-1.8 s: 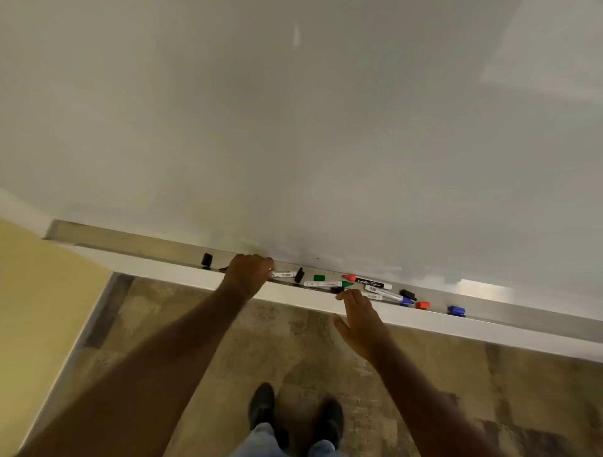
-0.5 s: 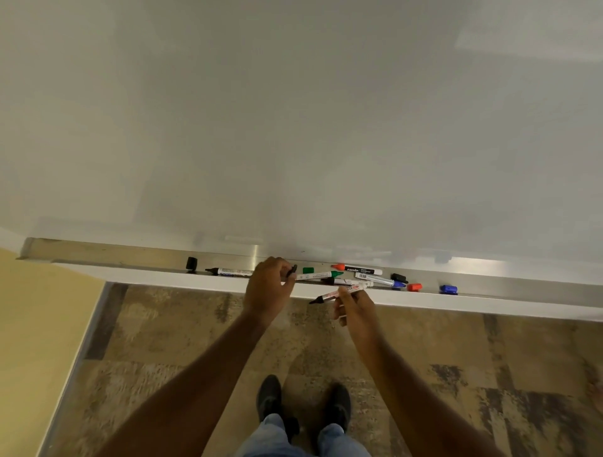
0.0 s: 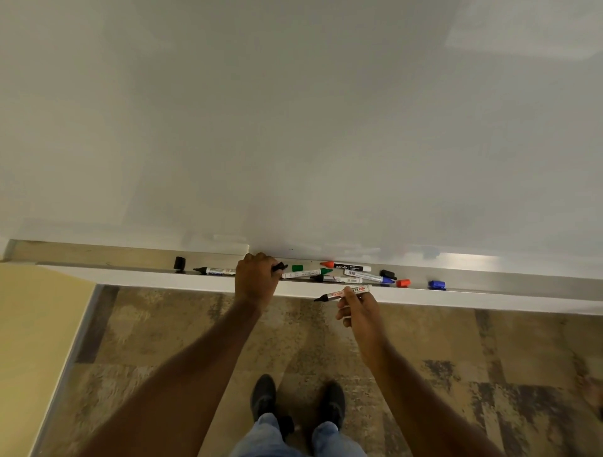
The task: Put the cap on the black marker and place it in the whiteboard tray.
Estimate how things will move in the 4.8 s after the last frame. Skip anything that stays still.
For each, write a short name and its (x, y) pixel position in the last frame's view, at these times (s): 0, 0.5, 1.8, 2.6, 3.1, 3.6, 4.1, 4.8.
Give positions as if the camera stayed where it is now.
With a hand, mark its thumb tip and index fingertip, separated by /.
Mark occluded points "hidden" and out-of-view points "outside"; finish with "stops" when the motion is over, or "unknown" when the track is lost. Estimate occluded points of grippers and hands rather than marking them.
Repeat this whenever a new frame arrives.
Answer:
black marker with red label: (342, 294) (337, 281) (308, 291) (264, 266) stops
black marker with blue label: (220, 271) (220, 271) (220, 271) (220, 271) (215, 274) (211, 277) (227, 308) (258, 313)
black marker cap: (279, 268) (283, 277) (278, 291) (239, 268) stops
left hand: (280, 267)/(275, 265) (285, 282)/(281, 274) (301, 292)/(294, 288) (251, 267)/(251, 267) (241, 266)/(230, 259) (222, 279)/(219, 269) (255, 300)/(252, 298) (186, 264)/(172, 262)
right hand: (348, 291)/(341, 297) (344, 278)/(334, 283) (311, 292)/(303, 295) (310, 302)/(306, 299) (306, 312)/(300, 312) (298, 312)/(292, 313) (272, 313)/(279, 295) (305, 297)/(300, 301)

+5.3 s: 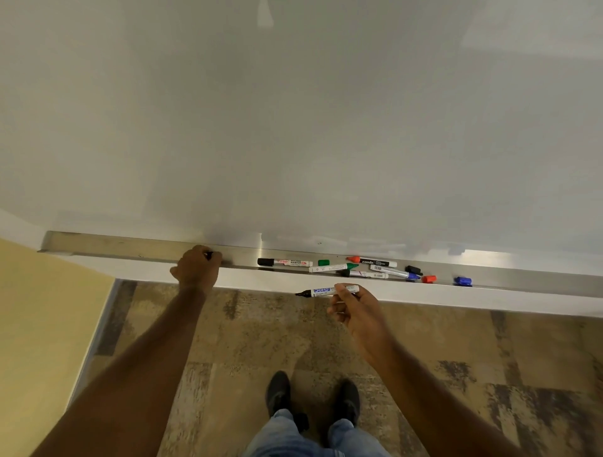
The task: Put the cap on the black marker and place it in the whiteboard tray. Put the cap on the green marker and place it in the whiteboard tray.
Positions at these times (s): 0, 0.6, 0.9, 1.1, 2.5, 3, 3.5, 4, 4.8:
black marker with blue label: (327, 292) (326, 281) (327, 283) (326, 284) (284, 258) stops
green marker: (334, 268) (334, 268) (334, 268) (334, 268) (334, 268) (334, 268) (327, 268) (327, 267) (386, 269)
black marker cap: (208, 254) (284, 277) (293, 278) (298, 278) (254, 257) (260, 257) stops
left hand: (213, 254)/(210, 259) (275, 278)/(279, 268) (286, 278)/(288, 265) (290, 279)/(291, 265) (268, 253)/(256, 252) (265, 259)/(255, 254) (269, 286)/(265, 284) (286, 286)/(281, 282) (329, 274)/(328, 267)
right hand: (339, 288)/(333, 293) (337, 280)/(331, 282) (338, 281)/(332, 284) (336, 286)/(330, 285) (338, 299)/(336, 294) (338, 298)/(336, 297) (337, 268)/(333, 259) (337, 267)/(336, 263) (386, 278)/(387, 275)

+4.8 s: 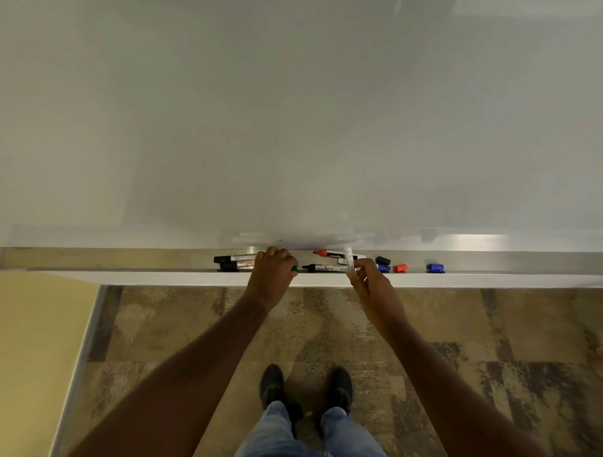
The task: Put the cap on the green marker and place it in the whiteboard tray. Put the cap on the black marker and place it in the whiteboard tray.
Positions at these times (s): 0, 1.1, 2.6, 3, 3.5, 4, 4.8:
green marker: (351, 263) (340, 279) (241, 259) (240, 252) stops
green marker cap: (294, 269) (308, 286) (210, 262) (213, 254) (222, 253) stops
left hand: (295, 271)/(295, 264) (300, 281)/(299, 280) (221, 262)/(211, 258) (219, 255)/(210, 252) (271, 269)/(269, 265) (313, 269)/(312, 263) (306, 276)/(302, 271)
right hand: (350, 273)/(352, 268) (337, 278)/(327, 287) (321, 302)/(322, 294) (334, 298)/(333, 292) (366, 279)/(364, 278) (388, 257)/(384, 262) (372, 267)/(378, 265)

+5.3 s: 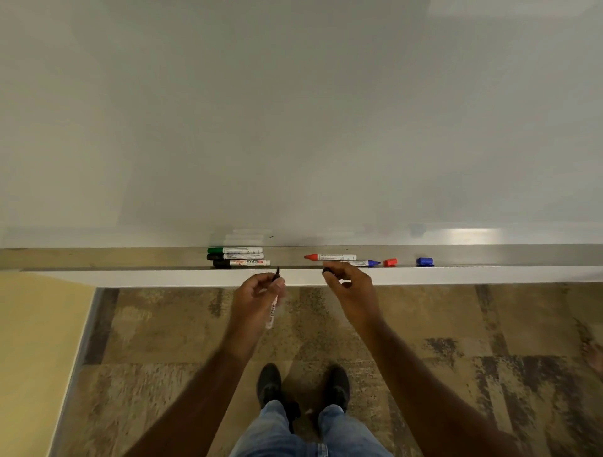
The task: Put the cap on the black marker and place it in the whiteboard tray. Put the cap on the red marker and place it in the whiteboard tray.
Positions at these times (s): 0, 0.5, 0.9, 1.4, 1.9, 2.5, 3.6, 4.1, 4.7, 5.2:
black marker with red label: (273, 302) (283, 294) (278, 302) (277, 305) (276, 309) (301, 277) (308, 255) (303, 258) stops
red marker: (331, 257) (331, 257) (331, 257) (331, 257) (331, 257) (331, 257) (332, 254) (380, 267) (422, 274) (427, 280)
black marker cap: (327, 271) (297, 279) (288, 284) (282, 283) (275, 281) (273, 270) (286, 263) stops
left hand: (279, 281)/(278, 276) (288, 291)/(287, 285) (284, 296)/(289, 294) (282, 283)/(283, 319) (272, 275)/(294, 305) (283, 272)/(288, 275) (285, 259)/(280, 250) (325, 274)/(325, 271) (386, 262)/(384, 248) (395, 264)/(392, 257)
right hand: (327, 274)/(326, 264) (301, 279)/(301, 272) (295, 283)/(294, 274) (283, 297)/(283, 285) (285, 294)/(292, 277) (335, 281)/(325, 283) (344, 250)/(345, 246) (392, 273)/(392, 263) (433, 281)/(435, 280) (436, 292)/(438, 290)

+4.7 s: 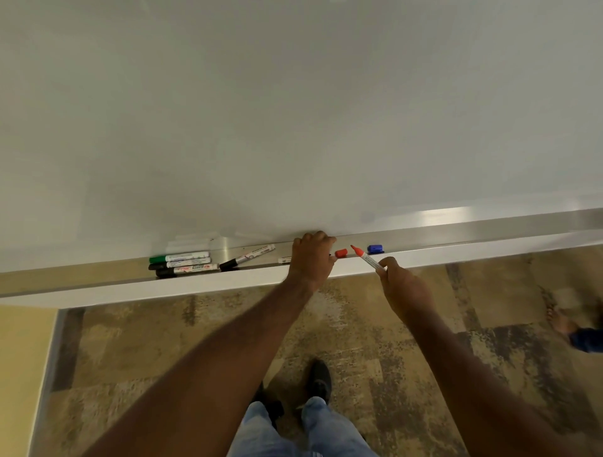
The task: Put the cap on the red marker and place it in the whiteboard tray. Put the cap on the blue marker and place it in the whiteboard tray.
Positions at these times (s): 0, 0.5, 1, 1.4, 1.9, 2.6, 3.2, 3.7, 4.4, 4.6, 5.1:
red marker: (371, 262) (376, 267) (341, 276) (302, 280) (273, 286) (254, 289) (231, 253) (256, 252) stops
blue marker: (286, 259) (286, 259) (286, 259) (286, 259) (286, 259) (286, 259) (286, 259) (286, 259) (301, 256) (300, 270) (296, 282)
red marker cap: (341, 253) (343, 254) (308, 261) (275, 269) (247, 276) (231, 278) (210, 258) (236, 258) stops
left hand: (335, 254)/(333, 240) (345, 254)/(342, 248) (303, 259)/(300, 257) (270, 265)/(269, 261) (258, 280)/(248, 266) (248, 284)/(230, 269) (212, 259)/(208, 256) (234, 257)/(231, 258) (262, 294)/(263, 291) (285, 282)/(283, 272) (283, 285)/(285, 281)
right hand: (381, 268)/(384, 266) (385, 278)/(388, 276) (347, 285)/(348, 280) (310, 285)/(311, 278) (280, 292)/(285, 282) (261, 293)/(267, 284) (298, 276)/(300, 268) (308, 267)/(307, 251) (310, 260)/(313, 257) (307, 276)/(308, 271) (349, 261)/(348, 245)

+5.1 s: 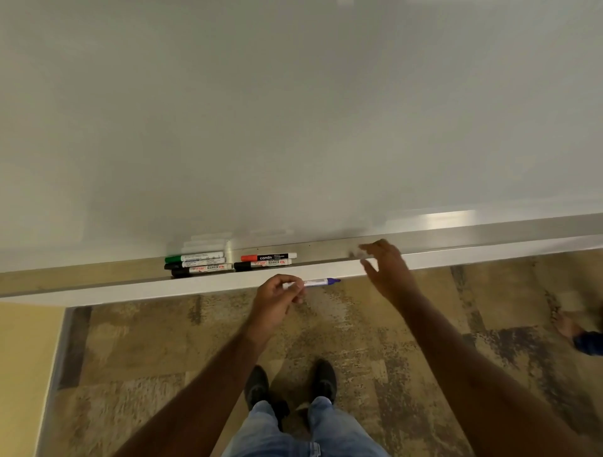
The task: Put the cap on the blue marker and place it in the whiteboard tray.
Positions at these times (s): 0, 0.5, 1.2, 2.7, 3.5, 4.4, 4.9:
blue marker: (314, 283) (300, 291) (285, 289) (291, 296) (285, 280) (278, 249) (273, 250)
blue marker cap: (385, 252) (383, 253) (320, 271) (304, 276) (282, 257) (255, 251) (250, 251)
left hand: (298, 285)/(300, 282) (285, 297)/(287, 293) (274, 297)/(276, 291) (283, 309)/(283, 310) (281, 307)/(282, 303) (167, 268)/(167, 266) (177, 262)/(181, 269)
right hand: (363, 262)/(361, 247) (391, 259)/(379, 251) (326, 272)/(325, 264) (292, 285)/(307, 267) (281, 286)/(281, 284) (296, 257)/(304, 242) (297, 258)/(292, 259)

